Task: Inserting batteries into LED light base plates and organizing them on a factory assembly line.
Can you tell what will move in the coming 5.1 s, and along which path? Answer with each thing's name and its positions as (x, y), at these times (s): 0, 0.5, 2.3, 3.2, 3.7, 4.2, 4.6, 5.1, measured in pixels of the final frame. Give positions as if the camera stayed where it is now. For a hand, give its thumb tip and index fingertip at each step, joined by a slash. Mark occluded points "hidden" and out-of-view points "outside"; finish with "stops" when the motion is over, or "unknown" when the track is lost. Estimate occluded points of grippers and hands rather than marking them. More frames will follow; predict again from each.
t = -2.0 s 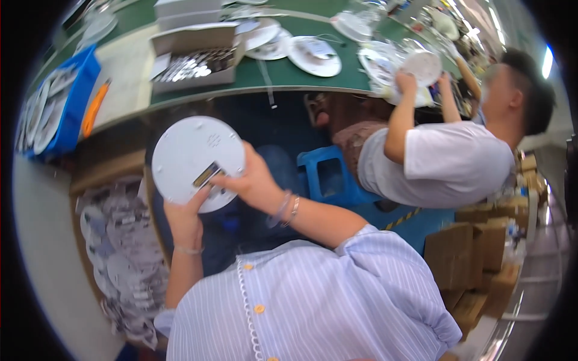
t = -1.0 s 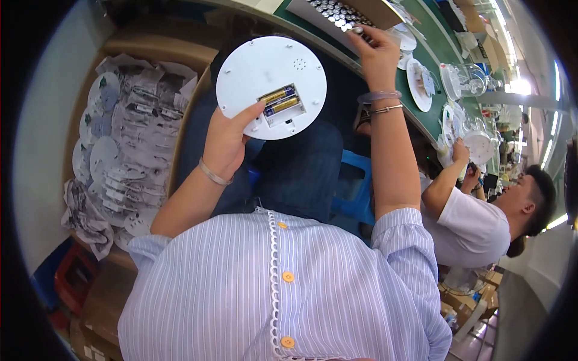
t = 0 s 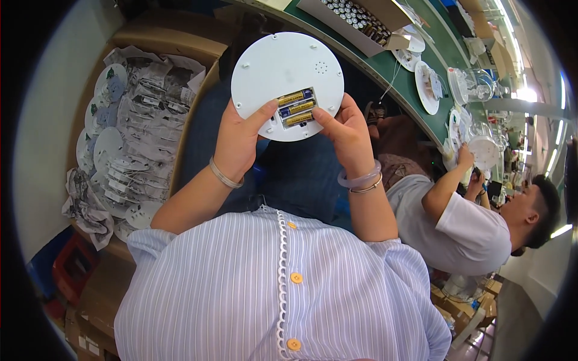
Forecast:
white round LED base plate: (287, 87) (303, 83) (134, 158) (486, 69) (428, 50) (426, 33) hidden hidden
gold and blue AA battery: (298, 118) (306, 124) (120, 170) hidden hidden hidden hidden hidden
gold and blue AA battery: hidden hidden hidden hidden hidden hidden (373, 27) (392, 28)
left hand: (274, 102)/(267, 83) (267, 98)/(269, 76) (120, 175)/(109, 145) (210, 107)/(209, 78) (157, 183)/(158, 164) (163, 181)/(164, 169) (175, 154)/(176, 143) (141, 109)/(131, 93)
right hand: (317, 110)/(321, 93) (304, 162)/(308, 98) (337, 195)/(322, 205) (493, 114)/(487, 103) (445, 73)/(440, 67) (434, 53)/(423, 58) (369, 32)/(370, 23) (394, 35)/(398, 29)

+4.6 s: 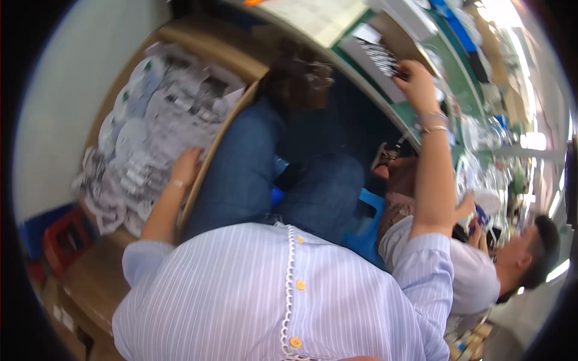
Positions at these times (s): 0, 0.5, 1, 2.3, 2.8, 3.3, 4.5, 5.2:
white round LED base plate: (128, 101) (128, 101) (130, 104) (193, 115) (331, 155) (337, 179) (326, 167) (314, 144)
gold and blue AA battery: (401, 75) (418, 79) (413, 143) (412, 165) (364, 181) hidden (331, 177) (316, 153)
white round plate with blue decoration: (147, 75) (147, 75) (152, 78) hidden (168, 128) stops
left hand: (198, 161)/(202, 151) (172, 110)/(166, 92) (143, 92)/(134, 87) (181, 121)/(180, 115) (305, 175)/(316, 165) (306, 148)/(318, 136) (306, 152)/(314, 148) (292, 137)/(301, 134)
right hand: (396, 79)/(399, 70) (418, 86)/(422, 80) (415, 148)/(422, 141) (418, 169)/(424, 163) (379, 170)/(360, 173) (382, 181)/(376, 181) (350, 177)/(354, 161) (354, 139)/(369, 126)

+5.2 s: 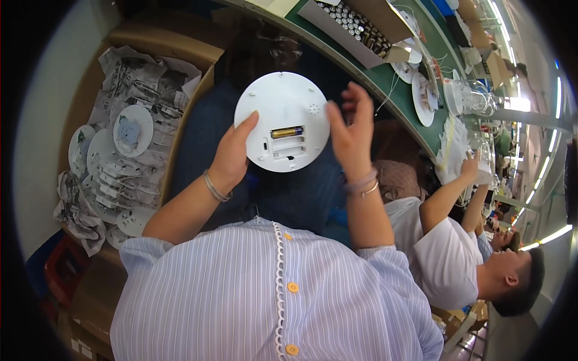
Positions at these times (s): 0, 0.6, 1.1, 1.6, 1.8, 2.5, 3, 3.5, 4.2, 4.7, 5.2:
white round LED base plate: (283, 122) (274, 120) (274, 119) (273, 117) (271, 119) (275, 123) (283, 125) (284, 127) (270, 107) (267, 107) (269, 99)
gold and blue AA battery: (286, 132) (280, 131) (279, 129) (278, 126) (276, 127) (277, 132) (289, 137) (285, 136) (270, 118) (269, 114) (273, 105)
gold and blue AA battery: hidden hidden hidden hidden (372, 56) (269, 145) (286, 149) (288, 148) (274, 129) (273, 125) (277, 116)
gold and blue AA battery: hidden hidden hidden hidden hidden hidden hidden hidden hidden (370, 40) (382, 39)
right hand: (328, 111)/(344, 95) (356, 40)/(362, 38) (364, 34)/(364, 34) (389, 23)/(388, 29) (393, 49)/(382, 47) (291, 150)/(287, 137) (325, 128)/(317, 116) (321, 132)/(314, 122) (378, 50)/(379, 46) (370, 44)/(377, 39) (382, 34)/(389, 32)

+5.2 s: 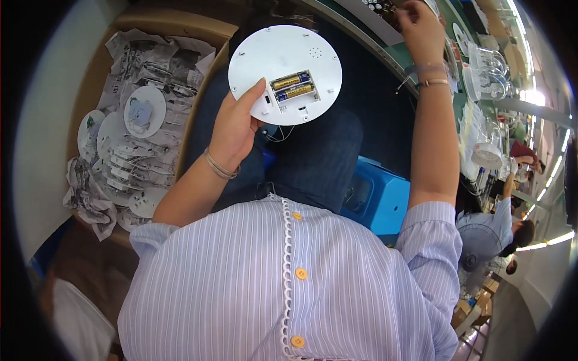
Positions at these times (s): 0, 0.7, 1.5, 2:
white round LED base plate: (285, 75) (300, 86) (300, 80) (285, 57)
gold and blue AA battery: (290, 81) (305, 93) (305, 93) (281, 66)
gold and blue AA battery: (294, 92) (298, 107) (306, 105) (287, 80)
gold and blue AA battery: (399, 18) (314, 114) (304, 116) (292, 95)
left hand: (262, 82)/(267, 72) (278, 86)/(280, 79) (277, 92)/(278, 79) (237, 74)/(251, 60)
right hand: (399, 12)/(405, 11) (318, 121)/(315, 105) (321, 111)/(333, 86) (282, 164)/(270, 122)

